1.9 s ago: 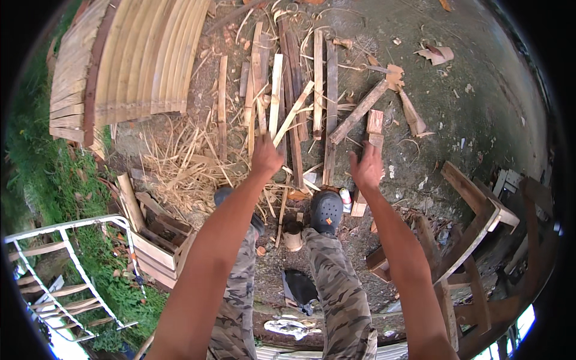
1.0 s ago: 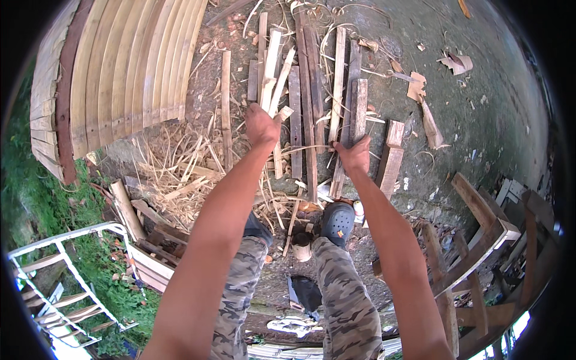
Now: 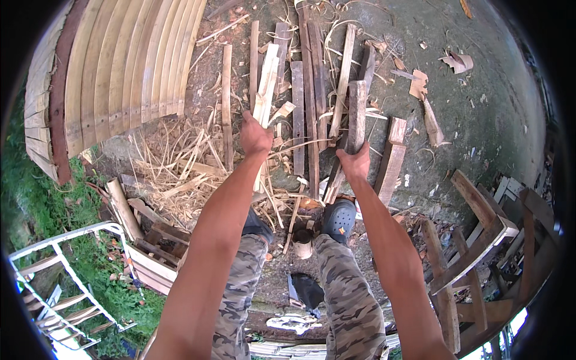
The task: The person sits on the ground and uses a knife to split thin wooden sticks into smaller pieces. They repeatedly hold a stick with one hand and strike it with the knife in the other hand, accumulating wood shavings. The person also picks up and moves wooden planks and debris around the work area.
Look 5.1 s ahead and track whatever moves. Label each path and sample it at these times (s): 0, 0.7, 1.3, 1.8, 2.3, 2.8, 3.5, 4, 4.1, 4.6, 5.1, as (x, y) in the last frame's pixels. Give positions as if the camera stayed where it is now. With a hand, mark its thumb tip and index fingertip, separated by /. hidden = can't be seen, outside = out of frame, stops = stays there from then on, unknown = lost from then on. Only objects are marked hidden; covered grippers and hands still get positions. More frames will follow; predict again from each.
bundle of pale thin wood strips: (263, 108) (225, 101) (251, 132) (296, 198) (266, 279) (295, 297) (344, 312) (343, 315) (342, 316) (358, 320) (358, 320)
bundle of weathered grey planks: (355, 121) (337, 94) (373, 158) (392, 246) (338, 314) (365, 329) (470, 294) (467, 296) (475, 296) stops
left hand: (270, 130)/(250, 117) (234, 117)/(212, 109) (263, 151)/(236, 133) (318, 242)/(300, 213) (284, 308)/(280, 300) (314, 320)/(309, 313) (359, 321)/(354, 318) (358, 324)/(352, 320) (357, 325)/(352, 321) (374, 330)/(369, 324) (374, 332)/(370, 325)
right hand: (339, 150)/(365, 141) (327, 118)/(343, 109) (352, 194)/(371, 180) (359, 273)/(376, 250) (321, 323)/(329, 304) (352, 329)/(355, 321) (469, 290)/(465, 287) (451, 296)/(448, 289) (466, 290)/(465, 286) (395, 327)/(380, 317) (370, 341)/(365, 327)

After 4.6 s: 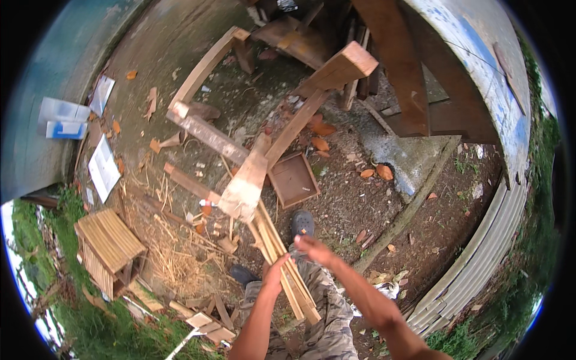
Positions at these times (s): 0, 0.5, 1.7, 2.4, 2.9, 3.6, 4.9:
bundle of pale thin wood strips: (281, 258) (279, 258) (318, 34) stops
bundle of long dark brown planks: (167, 213) (167, 213) (167, 213) (167, 213) (167, 213) (167, 213) (158, 194)
left hand: (286, 256)/(285, 254) (284, 258)/(281, 255) (283, 274)/(283, 276) (216, 299)/(224, 306) (195, 303)/(202, 303) (181, 247)/(190, 246) (155, 211)/(145, 213)
right hand: (297, 235)/(298, 238) (288, 269)/(293, 259) (367, 128)/(376, 120) (246, 296)/(252, 288) (209, 287)/(213, 283) (192, 216)/(196, 209) (166, 206)/(168, 200)

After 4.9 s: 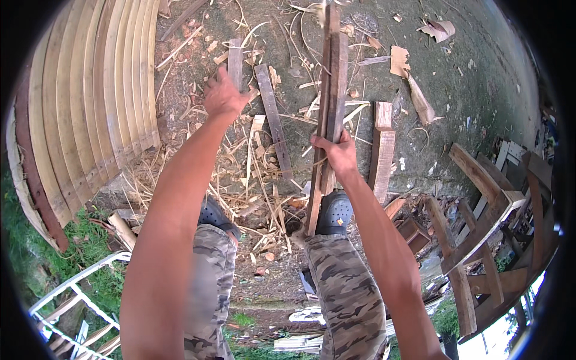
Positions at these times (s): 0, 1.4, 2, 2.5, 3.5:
bundle of long dark brown planks: (330, 112) (386, 329) (431, 307) (498, 260) hidden
bundle of short grey wood pieces: (234, 70) (266, 334) (396, 325) (419, 320) hidden
left hand: (248, 94)/(220, 73) (255, 317)/(254, 292) (376, 326)/(373, 317) (402, 323)/(399, 309) (373, 321)/(361, 309)
right hand: (313, 140)/(321, 132) (365, 333)/(375, 328) (418, 304)/(427, 297) (467, 282)/(461, 274) (469, 268)/(466, 264)

